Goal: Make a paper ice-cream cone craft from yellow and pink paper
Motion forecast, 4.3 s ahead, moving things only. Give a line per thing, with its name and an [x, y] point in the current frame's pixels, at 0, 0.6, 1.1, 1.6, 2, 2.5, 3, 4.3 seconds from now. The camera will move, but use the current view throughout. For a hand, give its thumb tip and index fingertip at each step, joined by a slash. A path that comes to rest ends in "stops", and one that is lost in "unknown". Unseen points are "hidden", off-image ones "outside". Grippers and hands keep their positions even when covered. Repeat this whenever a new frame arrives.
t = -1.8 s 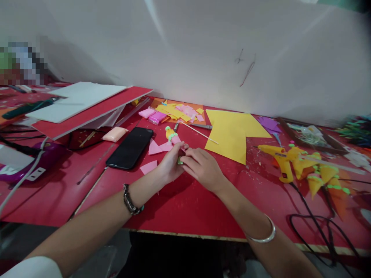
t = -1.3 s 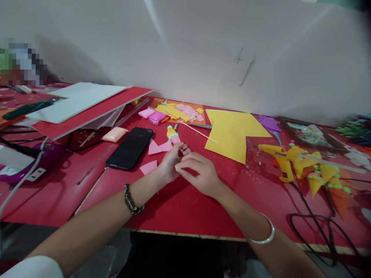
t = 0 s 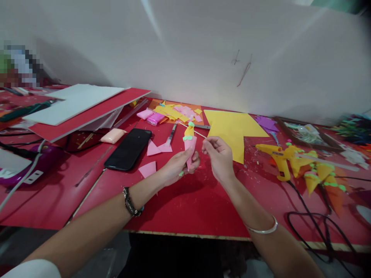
pink and yellow ice-cream cone craft: [190, 141] [191, 145] [192, 146] [192, 146] [193, 146] [194, 148] [194, 148] [170, 139]
small lump of green clay: [181, 174] hidden hidden hidden hidden hidden hidden [178, 162]
left hand: [195, 146]/[195, 162] [202, 154]/[200, 167] [203, 155]/[196, 169] [204, 156]/[198, 168] [204, 157]/[199, 169] [207, 159]/[200, 170] [207, 160]/[200, 172] [181, 138]/[183, 147]
right hand: [205, 141]/[204, 141] [205, 143]/[201, 137] [202, 145]/[197, 140] [201, 146]/[194, 142] [200, 145]/[198, 140] [199, 147]/[201, 137] [199, 147]/[202, 138] [185, 160]/[181, 160]

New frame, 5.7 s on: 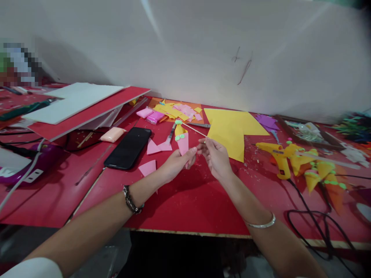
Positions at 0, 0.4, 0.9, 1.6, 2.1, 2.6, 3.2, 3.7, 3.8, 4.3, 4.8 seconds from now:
pink and yellow ice-cream cone craft: [182, 139] [184, 140] [190, 144] [192, 145] [192, 146] [192, 147] [192, 147] [191, 145] [184, 140] [167, 139] [171, 138]
left hand: [196, 147]/[188, 164] [198, 149]/[190, 165] [204, 155]/[194, 169] [206, 157]/[196, 171] [207, 159]/[196, 172] [207, 161]/[197, 172] [207, 161]/[197, 173] [204, 154]/[198, 171] [197, 146]/[194, 162] [179, 137]/[184, 145] [182, 139]/[185, 149]
right hand: [206, 139]/[201, 141] [204, 140]/[203, 136] [200, 144]/[197, 141] [200, 143]/[197, 140] [200, 143]/[199, 140] [199, 142]/[194, 135] [198, 143]/[194, 134] [206, 138]/[193, 135] [207, 139]/[198, 136] [181, 162]/[179, 157] [180, 163]/[178, 166]

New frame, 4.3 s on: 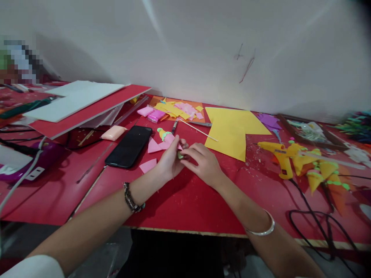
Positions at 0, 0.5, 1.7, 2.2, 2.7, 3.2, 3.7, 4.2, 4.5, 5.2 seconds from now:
pink and yellow ice-cream cone craft: [168, 137] [172, 137] [196, 147] [205, 157] [204, 152] [191, 143] [190, 138] [192, 139] stops
left hand: [180, 136]/[185, 144] [183, 137]/[186, 147] [207, 161]/[191, 168] [203, 170]/[193, 173] [209, 169]/[198, 167] [201, 156]/[197, 155] [196, 151]/[193, 162] [197, 154]/[195, 161] stops
right hand: [182, 161]/[180, 155] [181, 162]/[179, 165] [208, 137]/[207, 141] [207, 138]/[204, 140] [207, 139]/[205, 142] [207, 139]/[204, 135] [204, 140]/[203, 135] [206, 139]/[204, 135] [212, 135]/[209, 137] [202, 141]/[201, 138]

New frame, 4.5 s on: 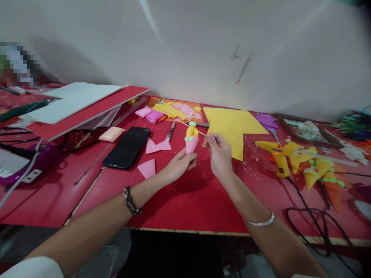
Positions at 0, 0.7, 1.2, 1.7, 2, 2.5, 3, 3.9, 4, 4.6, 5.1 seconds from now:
pink and yellow ice-cream cone craft: [191, 140] [192, 141] [192, 141] [193, 143] [193, 143] [193, 143] [168, 136] [168, 139] [167, 139] [173, 134] [176, 134]
left hand: [196, 154]/[193, 161] [196, 156]/[193, 162] [197, 157]/[194, 161] [198, 158]/[195, 164] [198, 158]/[195, 163] [199, 158]/[195, 165] [179, 140]/[181, 144] [178, 139]/[180, 144] [177, 138]/[179, 144] [184, 140]/[185, 149] [189, 141]/[190, 151]
right hand: [209, 135]/[206, 137] [199, 141]/[198, 138] [198, 142]/[199, 133] [197, 142]/[193, 131] [198, 142]/[195, 132] [197, 142]/[195, 131] [184, 157]/[183, 151] [180, 161]/[177, 163] [181, 163]/[176, 162] [196, 144]/[192, 139] [203, 138]/[201, 139]

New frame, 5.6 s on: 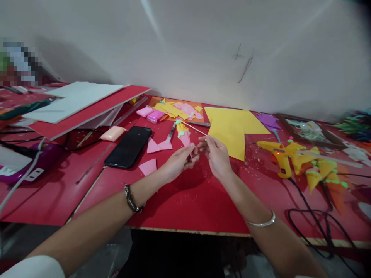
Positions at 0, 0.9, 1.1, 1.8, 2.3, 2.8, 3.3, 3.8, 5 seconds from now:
pink and yellow ice-cream cone craft: [183, 135] [191, 142] [192, 142] [193, 144] [194, 144] [194, 145] [175, 134] [172, 134] [178, 133]
left hand: [195, 144]/[197, 155] [203, 152]/[199, 166] [204, 154]/[199, 166] [205, 156]/[200, 170] [205, 157]/[199, 172] [205, 157]/[199, 171] [184, 137]/[185, 147] [180, 138]/[183, 148] [184, 136]/[185, 149]
right hand: [206, 137]/[200, 139] [205, 140]/[202, 136] [202, 141]/[199, 140] [203, 140]/[199, 135] [199, 141]/[197, 132] [199, 141]/[198, 133] [187, 153]/[188, 143] [183, 159]/[178, 157] [197, 145]/[192, 142]

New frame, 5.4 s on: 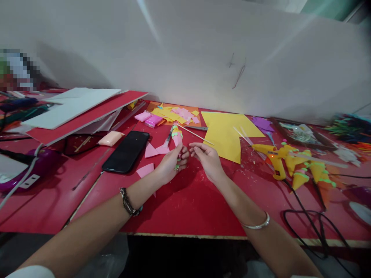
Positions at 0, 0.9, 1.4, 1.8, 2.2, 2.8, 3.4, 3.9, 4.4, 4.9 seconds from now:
pink and yellow ice-cream cone craft: [177, 137] [193, 153] [192, 150] [189, 151] [186, 145] [187, 146] [189, 147] stops
small lump of green clay: [177, 167] hidden hidden hidden hidden hidden [184, 174] stops
left hand: [184, 142]/[184, 154] [203, 165]/[200, 170] [199, 160]/[197, 167] [201, 160]/[196, 167] [195, 152]/[195, 158] [195, 152]/[194, 160] [196, 152]/[193, 165] [196, 152]/[193, 164] [198, 156]/[196, 165] [199, 156]/[196, 166]
right hand: [195, 147]/[190, 144] [199, 142]/[194, 138] [202, 143]/[199, 138] [203, 141]/[201, 145] [203, 141]/[199, 144] [202, 142]/[199, 138] [198, 146]/[195, 141] [198, 146]/[194, 142] [195, 147]/[188, 143] [193, 147]/[188, 146]

